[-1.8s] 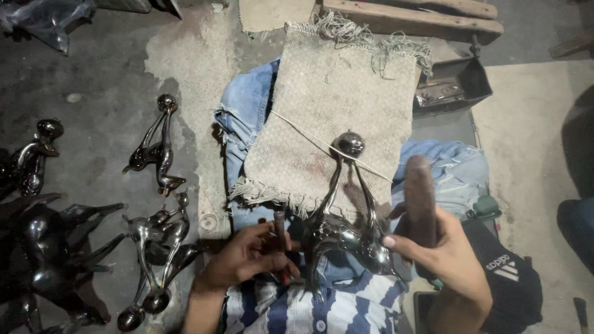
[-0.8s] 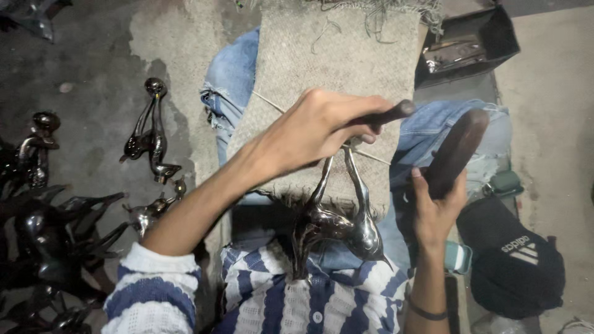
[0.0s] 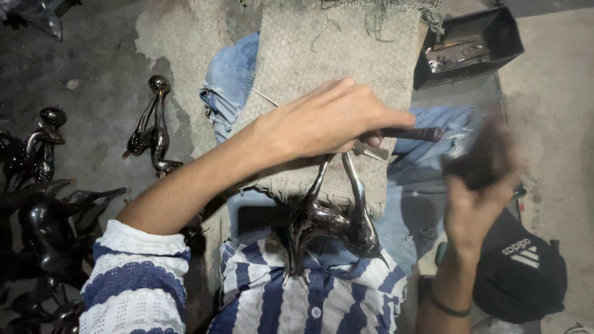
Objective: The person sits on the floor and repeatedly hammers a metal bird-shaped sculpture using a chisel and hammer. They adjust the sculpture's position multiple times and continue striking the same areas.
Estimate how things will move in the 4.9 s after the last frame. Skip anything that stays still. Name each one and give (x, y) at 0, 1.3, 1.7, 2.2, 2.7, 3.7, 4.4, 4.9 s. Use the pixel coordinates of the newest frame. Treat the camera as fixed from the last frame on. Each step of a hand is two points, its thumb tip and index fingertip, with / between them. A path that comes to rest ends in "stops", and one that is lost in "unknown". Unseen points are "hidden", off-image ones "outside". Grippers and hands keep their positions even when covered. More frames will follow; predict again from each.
metal chisel with red tip: (404, 134) (398, 144) (416, 137) (374, 118) (394, 131) (384, 137) (389, 129) (381, 124)
wooden mallet stick: (483, 158) (494, 177) (474, 164) (474, 170) (506, 148) (492, 157) (514, 131) (509, 128)
left hand: (353, 126)/(418, 118) (370, 130)/(394, 135) (379, 121)/(415, 127) (361, 112)/(387, 108) (360, 114)/(401, 120) (355, 123)/(389, 124) (367, 131)/(386, 120) (367, 136)/(378, 119)
right hand: (451, 167)/(503, 143) (480, 179)/(543, 167) (475, 176)/(497, 154) (428, 172)/(449, 158) (526, 146)/(548, 120) (503, 174)/(508, 137) (526, 141)/(524, 107) (542, 134)/(529, 107)

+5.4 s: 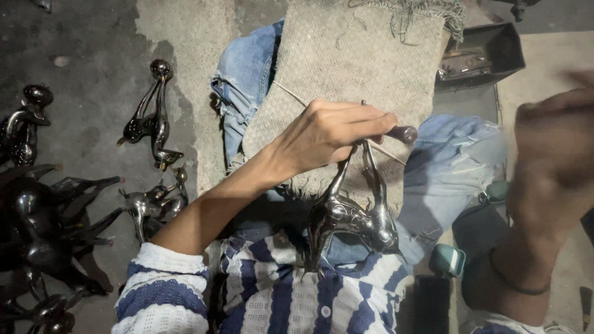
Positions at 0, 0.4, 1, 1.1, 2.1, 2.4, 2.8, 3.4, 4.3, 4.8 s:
metal chisel with red tip: (395, 133) (389, 136) (385, 144) (385, 148) (413, 95) (416, 97) (418, 104) (417, 109) (413, 99) (411, 92)
wooden mallet stick: (562, 125) (492, 132) (552, 161) (546, 169) (484, 132) (526, 119) (490, 129) (486, 139) (476, 127) (484, 100)
left hand: (367, 129)/(392, 123) (374, 136)/(391, 127) (353, 130)/(381, 134) (356, 130)/(381, 135) (401, 112)/(435, 78) (394, 112)/(431, 82) (382, 110)/(430, 89) (389, 119)/(431, 101) (391, 110)/(427, 87) (384, 107)/(415, 78)
right hand: (524, 139)/(539, 111) (510, 144)/(532, 98) (507, 153)/(519, 135) (498, 155)/(511, 137) (443, 153)/(467, 142) (470, 146)/(516, 115) (454, 152)/(496, 124) (451, 161)/(490, 127) (451, 138)/(513, 116) (467, 135)/(497, 85)

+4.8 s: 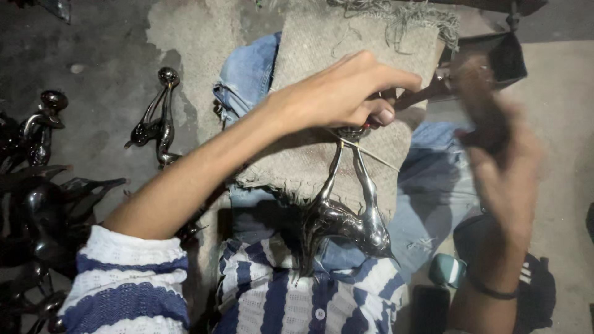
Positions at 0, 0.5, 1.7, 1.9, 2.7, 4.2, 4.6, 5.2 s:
metal chisel with red tip: (408, 98) (393, 94) (354, 108) (347, 119) (326, 95) (403, 104) (401, 108) (401, 115)
wooden mallet stick: (483, 107) (481, 83) (446, 68) (436, 93) (490, 114) (483, 103) (473, 109) (548, 116)
left hand: (382, 113)/(412, 85) (375, 106)/(395, 85) (358, 122)/(357, 110) (359, 130)/(362, 117) (338, 114)/(338, 102) (380, 116)/(410, 95) (381, 118)/(408, 99) (379, 125)/(411, 109)
right hand: (466, 141)/(495, 92) (476, 107)/(508, 59) (494, 91)/(470, 47) (484, 89)/(458, 43) (468, 143)/(505, 87) (484, 133)/(499, 92) (478, 140)/(515, 89) (478, 146)/(497, 104)

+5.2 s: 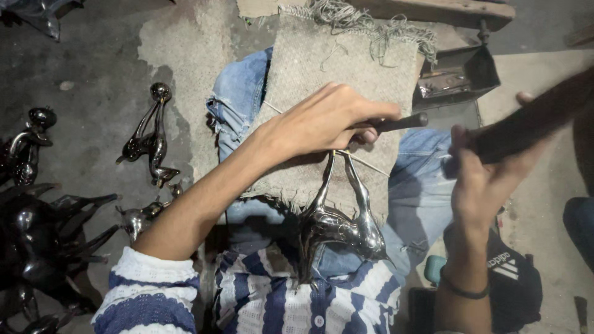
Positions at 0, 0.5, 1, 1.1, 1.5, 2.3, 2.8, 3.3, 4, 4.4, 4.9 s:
metal chisel with red tip: (390, 124) (380, 101) (387, 108) (388, 110) (386, 107) (362, 103) (346, 107) (343, 106) (337, 109) (335, 112) (289, 165)
wooden mallet stick: (524, 122) (491, 164) (480, 123) (517, 118) (503, 107) (513, 40) (448, 26) (439, 27) (413, 63) (409, 61) (443, 171)
left hand: (369, 134)/(399, 119) (372, 116)/(389, 94) (373, 117)/(403, 95) (370, 117)/(399, 100) (368, 118)/(390, 99) (351, 112)/(363, 99) (332, 114)/(344, 104) (335, 117)/(343, 104) (336, 121)/(338, 114) (334, 125)/(335, 115) (303, 173)/(307, 170)
right hand: (463, 152)/(478, 113) (444, 165)/(475, 154) (447, 149)/(481, 125) (462, 134)/(499, 104) (477, 134)/(510, 83) (463, 83)/(486, 23) (460, 83)/(430, 48) (452, 68)/(438, 33) (458, 54)/(421, 51) (444, 62)/(416, 59) (414, 194)/(426, 189)

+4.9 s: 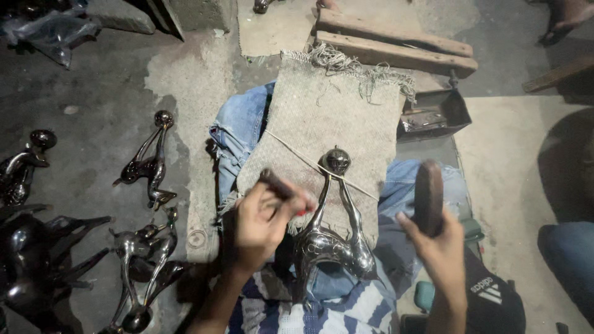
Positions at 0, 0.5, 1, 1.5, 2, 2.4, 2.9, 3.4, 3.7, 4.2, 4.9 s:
metal chisel with red tip: (286, 190) (292, 156) (292, 151) (299, 160) (272, 148) (339, 126) (353, 132) (357, 140) (361, 145) (365, 152) (345, 116)
wooden mallet stick: (428, 199) (405, 262) (397, 255) (391, 258) (467, 250) (456, 199) (457, 166) (487, 93) (430, 125) (485, 165) (499, 193)
left hand: (299, 197)/(302, 195) (286, 173)/(291, 154) (281, 165)/(293, 140) (275, 174)/(294, 155) (279, 159)/(281, 149) (345, 148)/(351, 123) (342, 143)/(353, 134) (344, 150)/(356, 138) (348, 155)/(364, 135) (351, 161)/(374, 145) (349, 130)/(350, 124)
right hand: (402, 221)/(413, 216) (379, 286)/(382, 275) (372, 287)/(379, 265) (364, 283)/(376, 257) (432, 243)/(444, 232) (419, 205)/(432, 199) (422, 182)/(431, 174) (436, 131)/(461, 89) (444, 152)/(442, 119) (455, 155)/(469, 138) (442, 199)/(473, 187)

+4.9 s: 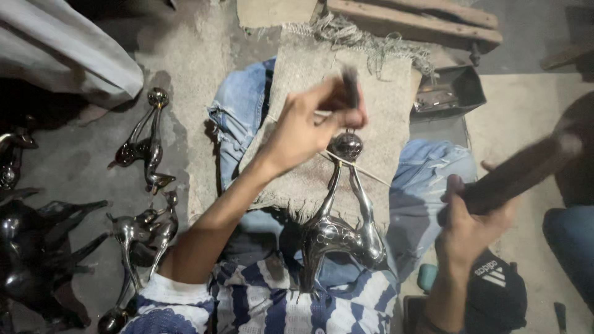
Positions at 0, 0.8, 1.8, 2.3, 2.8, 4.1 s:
metal chisel with red tip: (353, 96) (376, 119) (359, 121) (345, 120) (336, 120) (322, 121)
wooden mallet stick: (510, 178) (527, 123) (444, 90) (426, 85) (409, 77) (391, 87)
left hand: (357, 111)/(359, 105) (367, 127)/(385, 110) (345, 128)/(359, 113) (330, 127)/(344, 112) (330, 126)/(337, 121) (323, 129)/(326, 125)
right hand: (450, 183)/(483, 172) (493, 121)/(519, 106) (458, 115)/(450, 64) (440, 108)/(429, 71) (433, 109)/(425, 48) (426, 95)/(378, 50)

